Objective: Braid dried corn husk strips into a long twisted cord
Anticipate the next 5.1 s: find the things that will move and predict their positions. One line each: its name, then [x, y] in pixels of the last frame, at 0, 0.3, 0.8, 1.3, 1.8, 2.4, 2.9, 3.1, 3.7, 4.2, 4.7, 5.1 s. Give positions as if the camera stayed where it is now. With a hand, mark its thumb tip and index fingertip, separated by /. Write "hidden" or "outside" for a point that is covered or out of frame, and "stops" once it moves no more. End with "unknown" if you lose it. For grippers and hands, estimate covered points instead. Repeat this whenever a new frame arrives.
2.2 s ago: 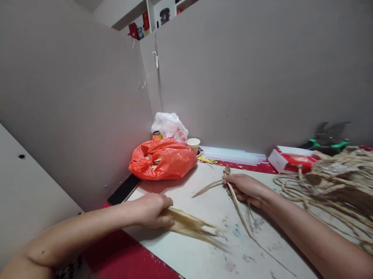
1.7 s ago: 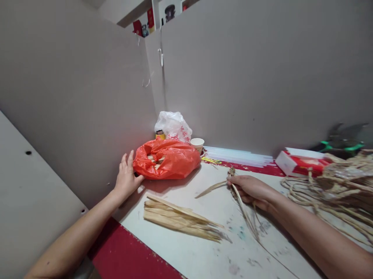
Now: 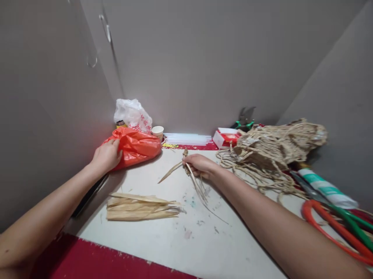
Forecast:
single wide corn husk strip: hidden hidden [127, 177] [126, 188] [153, 160] [181, 182] [177, 178] [187, 184] [189, 189] [178, 188] [186, 190] [185, 189]
left hand: [122, 153]/[121, 146] [143, 197]/[145, 195] [131, 179]/[131, 184] [135, 180]/[142, 175] [154, 180]/[160, 179] [189, 170]/[178, 175] [182, 165]/[186, 169] [186, 170]/[185, 174] [181, 162]/[179, 162] [181, 163]/[177, 163] [184, 162]/[180, 164] [182, 159]/[180, 162]
right hand: [182, 161]/[185, 163] [183, 161]/[186, 164] [182, 161]/[185, 166] [183, 161]/[185, 165] [182, 161]/[185, 164] [183, 159]/[190, 160] stops

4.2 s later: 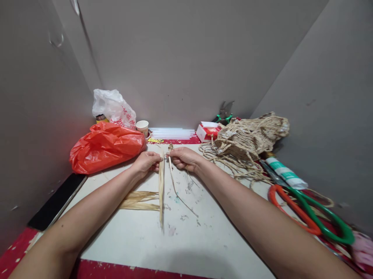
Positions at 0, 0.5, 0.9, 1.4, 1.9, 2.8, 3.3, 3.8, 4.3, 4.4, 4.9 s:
single wide corn husk strip: [161, 184] [170, 186] [170, 185] [169, 182] [166, 183] [167, 183] [166, 185] [153, 155] [45, 127] [77, 162] hidden
left hand: [164, 159]/[160, 159] [168, 157]/[163, 160] [165, 155]/[163, 158] [161, 156]/[159, 159] [163, 157]/[161, 158] [166, 157]/[162, 155] [167, 159]/[164, 159] [152, 131]/[148, 134] [60, 101]/[63, 92] [102, 141]/[101, 131] [172, 159]/[168, 158]

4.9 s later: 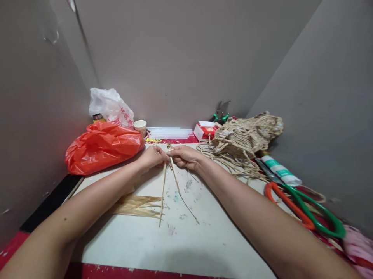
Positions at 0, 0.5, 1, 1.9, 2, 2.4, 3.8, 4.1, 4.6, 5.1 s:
left hand: [171, 158]/[166, 157] [162, 149]/[160, 153] [167, 153]/[167, 154] [169, 155]/[164, 157] [169, 155]/[164, 157] [168, 155]/[167, 158] [169, 150]/[168, 154] [169, 151]/[164, 152] [170, 152]/[166, 154] [166, 153]/[165, 158]
right hand: [165, 154]/[173, 154] [167, 153]/[167, 156] [167, 155]/[168, 157] [168, 156]/[169, 161] [168, 156]/[170, 161] [170, 156]/[170, 161] [167, 147]/[170, 154] [166, 148]/[168, 154] [167, 149]/[175, 155] [167, 151]/[171, 153]

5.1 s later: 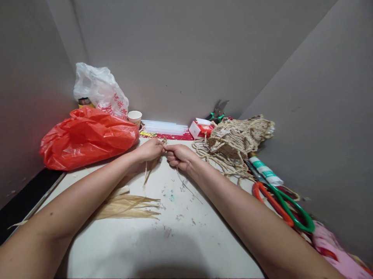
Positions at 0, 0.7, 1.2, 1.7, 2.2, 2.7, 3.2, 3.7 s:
left hand: [163, 149]/[162, 154] [161, 143]/[160, 147] [163, 149]/[164, 152] [163, 149]/[164, 156] [167, 151]/[164, 155] [167, 151]/[167, 157] [168, 152]/[163, 154] [165, 150]/[162, 152]
right hand: [163, 147]/[168, 150] [164, 148]/[166, 149] [165, 149]/[166, 151] [164, 153]/[166, 157] [165, 154]/[169, 159] [169, 154]/[170, 160] [161, 172]/[169, 181] [162, 145]/[165, 153]

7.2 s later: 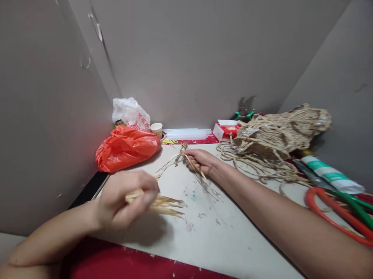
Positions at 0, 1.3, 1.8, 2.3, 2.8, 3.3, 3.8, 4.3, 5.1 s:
single wide corn husk strip: [135, 196] [175, 166] [174, 171] [174, 170] [177, 174] [179, 176] [180, 179] [182, 180] [114, 161]
left hand: [148, 185]/[150, 186] [178, 158]/[173, 154] [179, 159]/[175, 156] [178, 156]/[173, 155] [180, 158]/[174, 159] [177, 154]/[172, 155] [179, 156]/[172, 157] [180, 157]/[173, 159] [130, 138]/[132, 136]

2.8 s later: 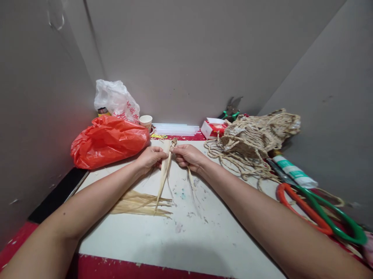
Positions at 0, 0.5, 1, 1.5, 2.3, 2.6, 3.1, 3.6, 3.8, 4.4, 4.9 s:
single wide corn husk strip: [164, 170] [166, 172] [167, 176] [169, 177] [93, 157] [82, 185] stops
left hand: [170, 155]/[163, 155] [167, 150]/[162, 151] [168, 152]/[161, 153] [170, 153]/[163, 155] [114, 128]/[117, 126] [150, 149]/[149, 152] [170, 144]/[166, 145] [174, 148]/[171, 149] [174, 148]/[171, 148] [174, 149]/[171, 154] [173, 149]/[170, 154]

